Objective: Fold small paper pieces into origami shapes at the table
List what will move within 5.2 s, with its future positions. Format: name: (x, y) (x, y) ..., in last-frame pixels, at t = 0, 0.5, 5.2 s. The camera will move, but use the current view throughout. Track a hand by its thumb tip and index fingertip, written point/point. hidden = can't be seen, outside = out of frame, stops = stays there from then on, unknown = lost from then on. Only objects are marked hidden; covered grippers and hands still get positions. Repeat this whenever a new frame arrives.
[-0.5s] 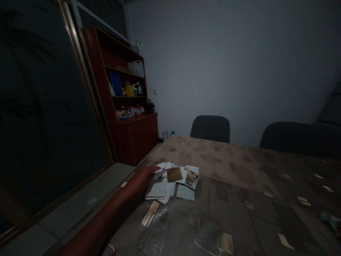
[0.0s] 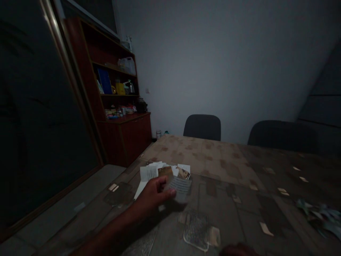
white printed paper square: (179, 188) outside outside
left hand: (178, 191)/(175, 191) outside outside

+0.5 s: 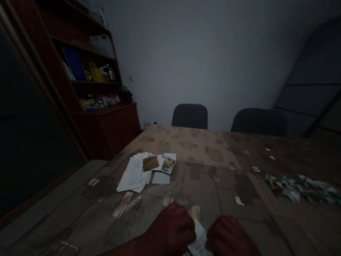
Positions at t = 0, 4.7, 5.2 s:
left hand: (195, 235)/(193, 242) (191, 247)/(190, 247) (187, 242)/(185, 240)

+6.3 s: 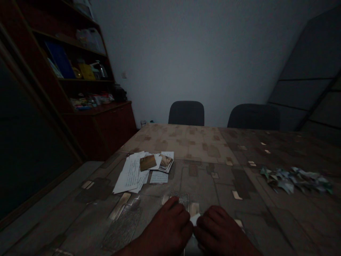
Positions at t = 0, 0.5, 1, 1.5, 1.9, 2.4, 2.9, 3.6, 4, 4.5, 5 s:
white printed paper square: (195, 222) (193, 226) (197, 228) (198, 229) (198, 229) (195, 227) (196, 232) (191, 244) (194, 237) (194, 229) (192, 226)
left hand: (193, 223)/(186, 231) (186, 236)/(186, 238) (187, 234)/(186, 234) unknown
right hand: (199, 227)/(197, 234) (201, 236)/(199, 238) (203, 250)/(215, 255) (213, 231)/(221, 243) (209, 255)/(205, 226) (208, 236)/(207, 231) (203, 234)/(209, 240) (202, 240)/(203, 246) (204, 232)/(207, 240) (203, 237)/(210, 248) (201, 221)/(206, 231)

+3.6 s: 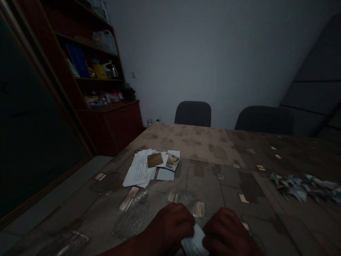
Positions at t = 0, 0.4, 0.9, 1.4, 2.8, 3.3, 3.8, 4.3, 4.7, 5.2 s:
white printed paper square: (196, 241) (199, 235) (198, 228) (197, 224) (196, 225) (194, 224) (198, 222) stops
left hand: (191, 233)/(192, 239) (190, 234)/(183, 242) (188, 236)/(184, 236) (183, 230)/(184, 229) (182, 228)/(179, 227) (184, 217)/(186, 222) (194, 235)/(197, 232) (196, 234)/(199, 232) (195, 235)/(201, 232) (195, 234)/(202, 232)
right hand: (207, 238)/(208, 244) (209, 230)/(211, 239) (207, 236)/(214, 248) (206, 221)/(210, 231) (205, 223)/(213, 231) (205, 223)/(212, 230) (207, 222)/(211, 227) (220, 230)/(215, 239) (222, 236)/(219, 246) (214, 237)/(208, 240)

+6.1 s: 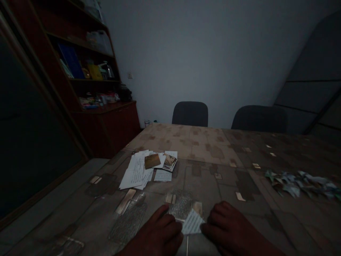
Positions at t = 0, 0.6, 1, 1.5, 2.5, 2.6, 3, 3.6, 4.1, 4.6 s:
left hand: (180, 233)/(184, 235) (173, 235)/(177, 239) (191, 234)/(190, 230) (188, 229)/(190, 229) (191, 230)/(186, 238) (188, 230)/(184, 236) (176, 236)/(181, 235) (184, 231)/(188, 209) (184, 227)/(189, 223) (185, 225)/(188, 234)
right hand: (212, 230)/(205, 236) (212, 226)/(217, 242) (214, 225)/(210, 235) (203, 225)/(200, 226) (204, 234)/(206, 241) (208, 234)/(210, 243) (218, 229)/(219, 243) (209, 224)/(203, 209) (203, 229)/(200, 218) (204, 229)/(204, 236)

